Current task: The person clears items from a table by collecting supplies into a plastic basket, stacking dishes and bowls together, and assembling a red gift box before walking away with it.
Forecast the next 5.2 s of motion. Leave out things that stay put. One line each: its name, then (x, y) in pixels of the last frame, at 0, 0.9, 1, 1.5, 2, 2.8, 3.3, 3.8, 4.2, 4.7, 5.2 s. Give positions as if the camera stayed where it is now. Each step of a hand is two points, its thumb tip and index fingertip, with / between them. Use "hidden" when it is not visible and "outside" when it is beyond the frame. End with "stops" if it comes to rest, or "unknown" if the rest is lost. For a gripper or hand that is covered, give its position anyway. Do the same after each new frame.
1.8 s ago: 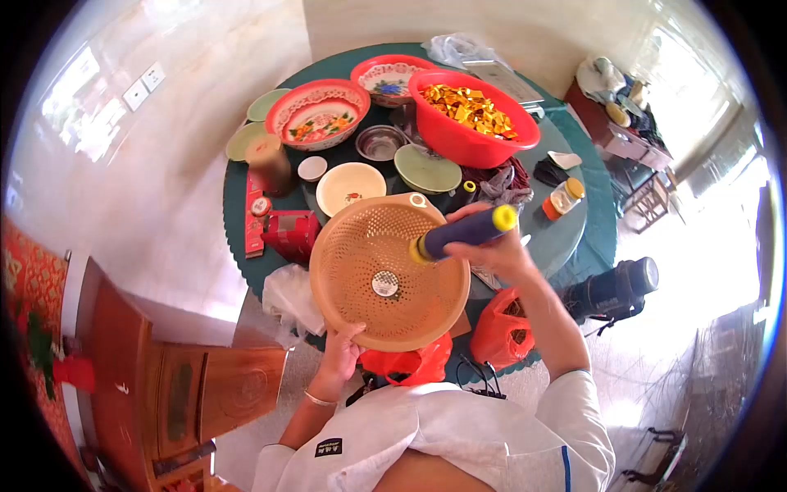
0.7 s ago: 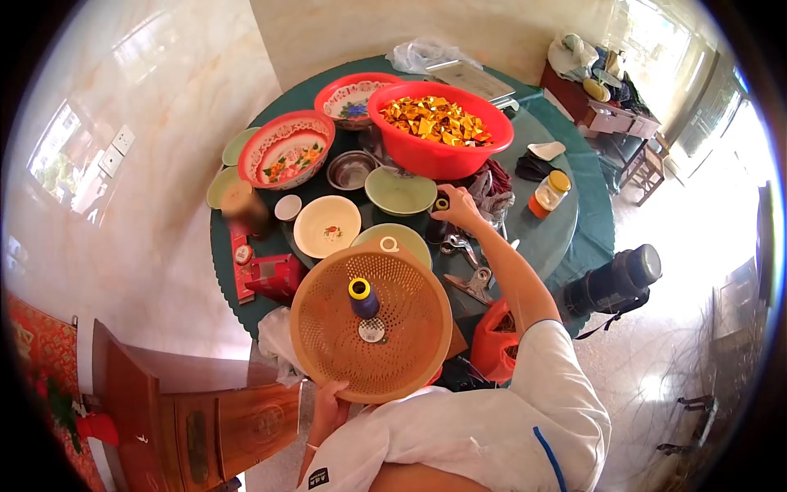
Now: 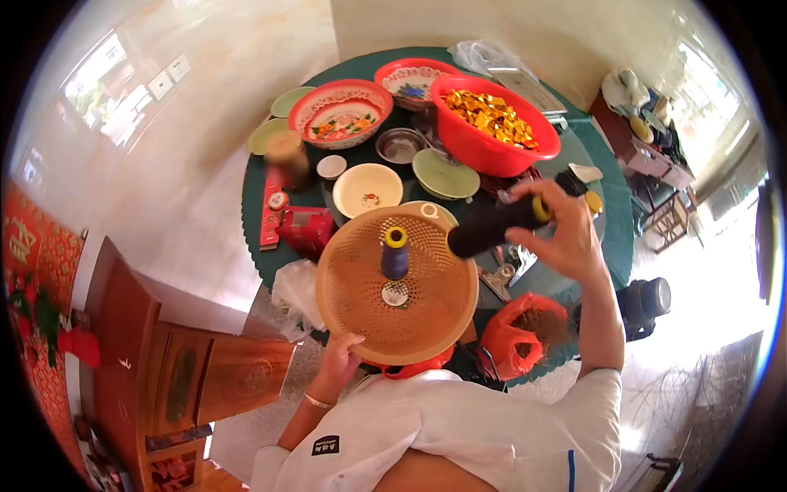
orange plastic basket: (397, 285) (411, 298) (408, 298) (405, 288) (401, 291) stops
blue thread spool: (395, 255) (410, 282) (401, 283) (356, 291) (360, 311) (362, 303) (364, 299) (359, 306) (361, 304) (366, 302) (360, 305)
black thread spool: (497, 226) (447, 269) (432, 273) (400, 256) (402, 264) (394, 267) stops
large metal clip: (497, 280) (497, 280) (497, 280) (504, 267) (421, 314) (407, 317) (402, 323) (401, 326) (403, 321) (406, 319) (404, 326)
large metal clip: (521, 261) (521, 261) (521, 261) (521, 261) (521, 261) (522, 268) (458, 279) (408, 318) (409, 313) (413, 312) (408, 317)
large metal clip: (490, 241) (490, 241) (490, 241) (490, 241) (490, 241) (490, 241) (490, 241) (490, 241) (487, 239) (480, 230) (412, 292)
left hand: (360, 337)/(361, 320) (367, 349)/(371, 329) (365, 348)/(371, 330) (364, 341)/(372, 324) (360, 345)/(360, 343) (362, 346)/(366, 328) (362, 343)/(368, 330) (358, 351)/(359, 331) (362, 351)/(365, 329) stops
right hand: (513, 234)/(521, 193) (525, 230)/(528, 214) (516, 262)/(518, 243) (511, 262)/(513, 257) (450, 315)/(435, 306) (514, 261)/(520, 253) (470, 283)/(478, 271) (503, 222)/(503, 219) (494, 251)/(502, 246) (492, 258)/(490, 256) (498, 233)/(495, 231)

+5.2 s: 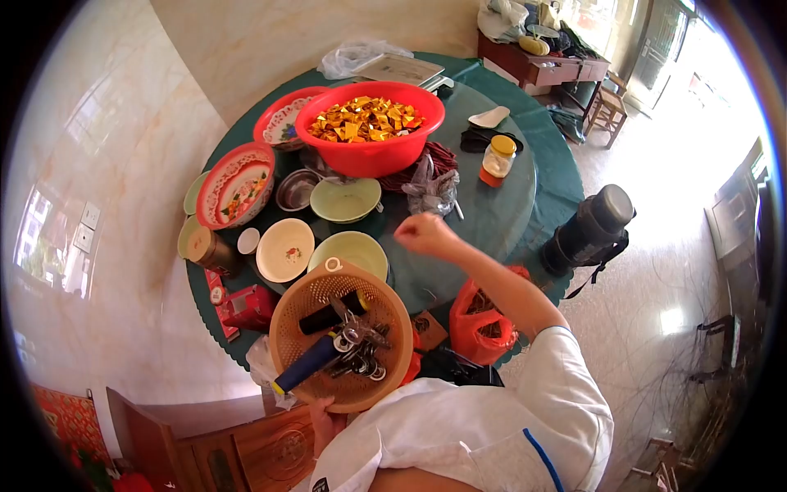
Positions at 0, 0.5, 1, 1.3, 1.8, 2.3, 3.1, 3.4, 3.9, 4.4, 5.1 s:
orange plastic basket: (341, 337) (331, 335) (330, 335) (328, 328) (326, 338) (320, 335) (317, 350) (318, 347) (320, 346) (317, 349) (310, 351)
blue thread spool: (310, 363) (302, 365) (302, 363) (276, 380) (291, 372) (290, 368) (286, 383) (287, 382) (290, 379) (289, 385) (289, 389)
black thread spool: (332, 314) (319, 311) (318, 311) (317, 312) (314, 314) (308, 311) (303, 328) (304, 325) (306, 321) (300, 326) (294, 330)
large metal clip: (360, 362) (355, 359) (353, 358) (354, 359) (357, 361) (352, 356) (350, 372) (350, 370) (353, 368) (349, 367) (342, 365)
large metal clip: (359, 353) (353, 347) (347, 349) (349, 350) (352, 351) (347, 345) (343, 368) (343, 365) (345, 360) (342, 359) (334, 358)
large metal clip: (353, 328) (343, 328) (342, 325) (340, 327) (336, 331) (329, 329) (328, 342) (328, 340) (332, 338) (327, 341) (320, 343)
grey knotted plastic bag: (432, 189) (424, 191) (389, 191) (305, 340) (318, 385) (314, 383) (311, 396) stops
white toothbrush: (459, 209) (459, 209) (459, 209) (459, 209) (445, 188) (454, 211) (444, 222) (518, 183) (524, 216) (528, 244) (528, 244)
left hand: (330, 399)/(331, 378) (328, 401)/(324, 378) (324, 397)/(322, 381) (320, 393)/(318, 374) (324, 398)/(322, 383) (323, 386)/(322, 373) (317, 402)/(318, 387) (314, 399)/(316, 384) (316, 411)/(318, 395) (316, 411)/(317, 397) (302, 416)/(311, 397)
right hand: (401, 238)/(400, 236) (419, 204)/(450, 195) (402, 204)/(393, 194) (338, 361)/(331, 304) (435, 205)/(435, 204) (455, 223)/(460, 224) (440, 237)/(438, 238) (503, 185)/(502, 185) (516, 231)/(516, 232) (419, 212)/(417, 207) (395, 203)/(401, 203)

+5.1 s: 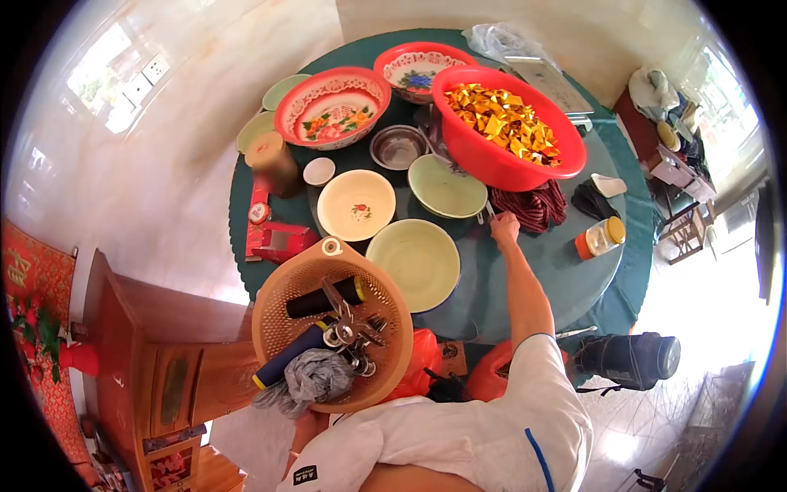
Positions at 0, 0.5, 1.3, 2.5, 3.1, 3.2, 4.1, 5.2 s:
orange plastic basket: (332, 327) (332, 327) (317, 329) (527, 283) (559, 279) stops
blue thread spool: (290, 355) (289, 357) (275, 362) (484, 251) (543, 237) (545, 235) (550, 225) (550, 225)
black thread spool: (326, 298) (323, 299) (304, 303) (540, 261) (576, 281) (575, 281) stops
large metal clip: (358, 358) (356, 358) (337, 360) hidden hidden hidden hidden hidden
large metal clip: (355, 349) (352, 349) (332, 352) hidden hidden hidden hidden hidden
large metal clip: (346, 322) (341, 323) (320, 327) (548, 305) (555, 294) (554, 293) hidden hidden
grey knotted plastic bag: (315, 379) (315, 378) (302, 381) (491, 293) (532, 259) (535, 256) (545, 254) (545, 254)
pale green enamel bowl: (446, 186) (446, 186) (446, 212) (516, 265) (516, 265) (516, 265) (481, 233) (474, 227)
large yellow-green enamel bowl: (413, 263) (413, 263) (413, 263) (413, 263) (413, 263) (413, 263) (413, 263) (344, 265)
cream bowl with flower print: (357, 204) (357, 204) (357, 204) (357, 204) (357, 204) (357, 204) (357, 204) (366, 172)
left hand: (292, 390)/(309, 372) (302, 396)/(310, 380) (285, 397)/(294, 381) (476, 307)/(482, 292) (436, 327)/(444, 314) (413, 327)/(420, 316) (363, 330)/(368, 317) (352, 210)/(349, 202)
right hand: (488, 217)/(494, 220) (508, 218)/(515, 217) (482, 233)/(480, 228) (586, 273)/(585, 258) (595, 304)/(599, 298) (593, 305)/(596, 299) (486, 252)/(484, 253) (432, 290)/(439, 291)

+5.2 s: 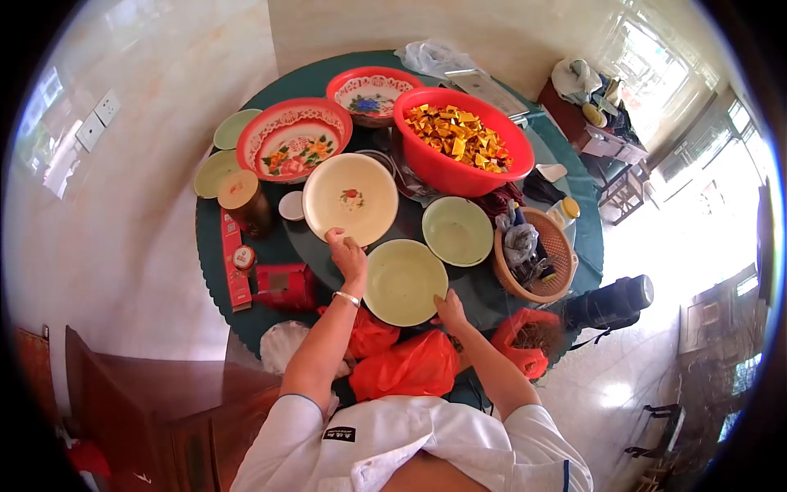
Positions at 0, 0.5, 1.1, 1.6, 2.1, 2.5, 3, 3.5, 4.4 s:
pale green enamel bowl: (457, 231) (457, 231) (412, 257) (399, 272) stops
large yellow-green enamel bowl: (403, 282) (365, 263) stops
cream bowl with flower print: (350, 199) (404, 292) (391, 308) hidden hidden hidden hidden (387, 279) (387, 279)
small steel bowl: (381, 160) (381, 160) (381, 160) (381, 160) (359, 173) (411, 244) (402, 275) (401, 270) (405, 261)
left hand: (347, 238)/(342, 230) (377, 304)/(369, 295) (367, 302)/(357, 292) (379, 310)/(352, 290) (377, 301)/(354, 284) (370, 297)/(349, 279) (215, 308)/(211, 298) (201, 209)/(203, 208) (186, 199)/(186, 197)
right hand: (434, 294)/(438, 295) (466, 250)/(459, 256) (447, 270)/(447, 265) (408, 222)/(417, 212) (370, 185)/(371, 181) (442, 244)/(442, 242) (430, 269)/(442, 251) (421, 268)/(439, 259) (414, 256)/(438, 254)

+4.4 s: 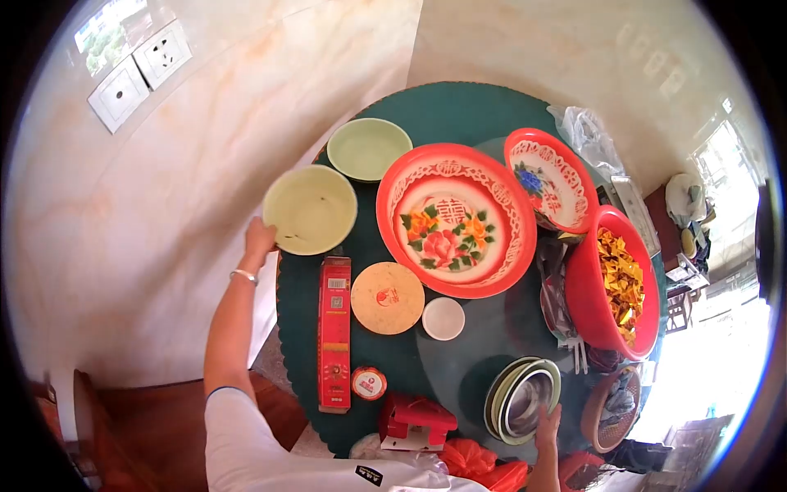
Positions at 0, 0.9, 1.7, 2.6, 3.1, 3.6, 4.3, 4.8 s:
pale green enamel bowl: (526, 401) (526, 401) (526, 401) (526, 401) (526, 401) (525, 392) (514, 436) (471, 452)
small steel bowl: (529, 403) (533, 400) (540, 403) (569, 445) (566, 453) (579, 476) stops
yellowish enamel bowl: (310, 210) (374, 147) (327, 147) (536, 436) (524, 439) (497, 455) (462, 489) (538, 440)
light green enamel bowl: (369, 149) (344, 141) (282, 154) (479, 448) (482, 439) (441, 460) (454, 465) (456, 470)
left hand: (271, 227)/(270, 222) (350, 168)/(349, 172) (285, 181)/(291, 178) (459, 451)/(467, 440) (459, 450)/(464, 441) (424, 467)/(430, 458) (438, 471)/(444, 463) outside/(436, 470)
right hand: (541, 405)/(555, 401) (543, 406)/(554, 401) (547, 406)/(565, 398) (572, 412)/(578, 406) (570, 448)/(573, 445) (547, 418)/(561, 414) (568, 455)/(580, 448) (522, 459)/(534, 455)

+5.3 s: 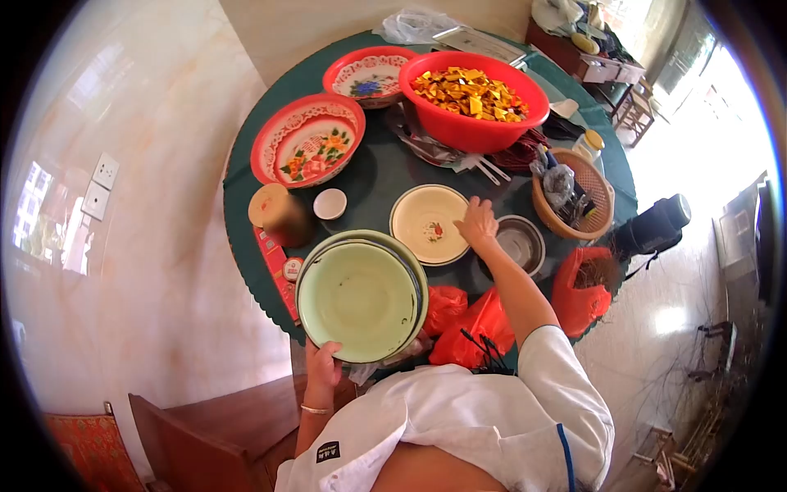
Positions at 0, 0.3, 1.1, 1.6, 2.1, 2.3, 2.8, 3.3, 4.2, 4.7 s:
pale green enamel bowl: (358, 301) (359, 292) (367, 233) (349, 257) (371, 203) (404, 182) (442, 194) (442, 194) (432, 165) (464, 238)
large yellow-green enamel bowl: (396, 210) (396, 210) (396, 210) (396, 210) (448, 209) (501, 199) (569, 239) (650, 376) (482, 233) (470, 252)
cream bowl with flower print: (432, 224) (431, 222) (367, 298) (341, 316) (367, 262) (399, 232) (428, 232) (430, 233) (379, 157) (417, 224)
yellowish enamel bowl: (366, 241) (359, 234) (366, 228) (351, 252) (371, 200) (405, 178) (445, 191) (444, 191) (439, 173) (467, 245)
light green enamel bowl: (381, 237) (369, 229) (366, 223) (353, 248) (372, 196) (406, 176) (448, 189) stops
left hand: (338, 344)/(325, 315) (339, 335)/(327, 307) (322, 321)/(325, 304) (322, 350)/(312, 325) (339, 294)/(328, 269) (370, 257)/(359, 239) (397, 244)/(390, 229) (400, 220)/(392, 204) (343, 167)/(346, 146) (385, 227)/(378, 208)
right hand: (458, 216)/(474, 206) (467, 201)/(473, 199) (408, 271)/(417, 244) (406, 259)/(420, 238) (484, 219)/(492, 212) (535, 215)/(543, 210) (607, 263)/(613, 258) (667, 412)/(674, 403) (524, 242)/(532, 245) (498, 248)/(513, 242)

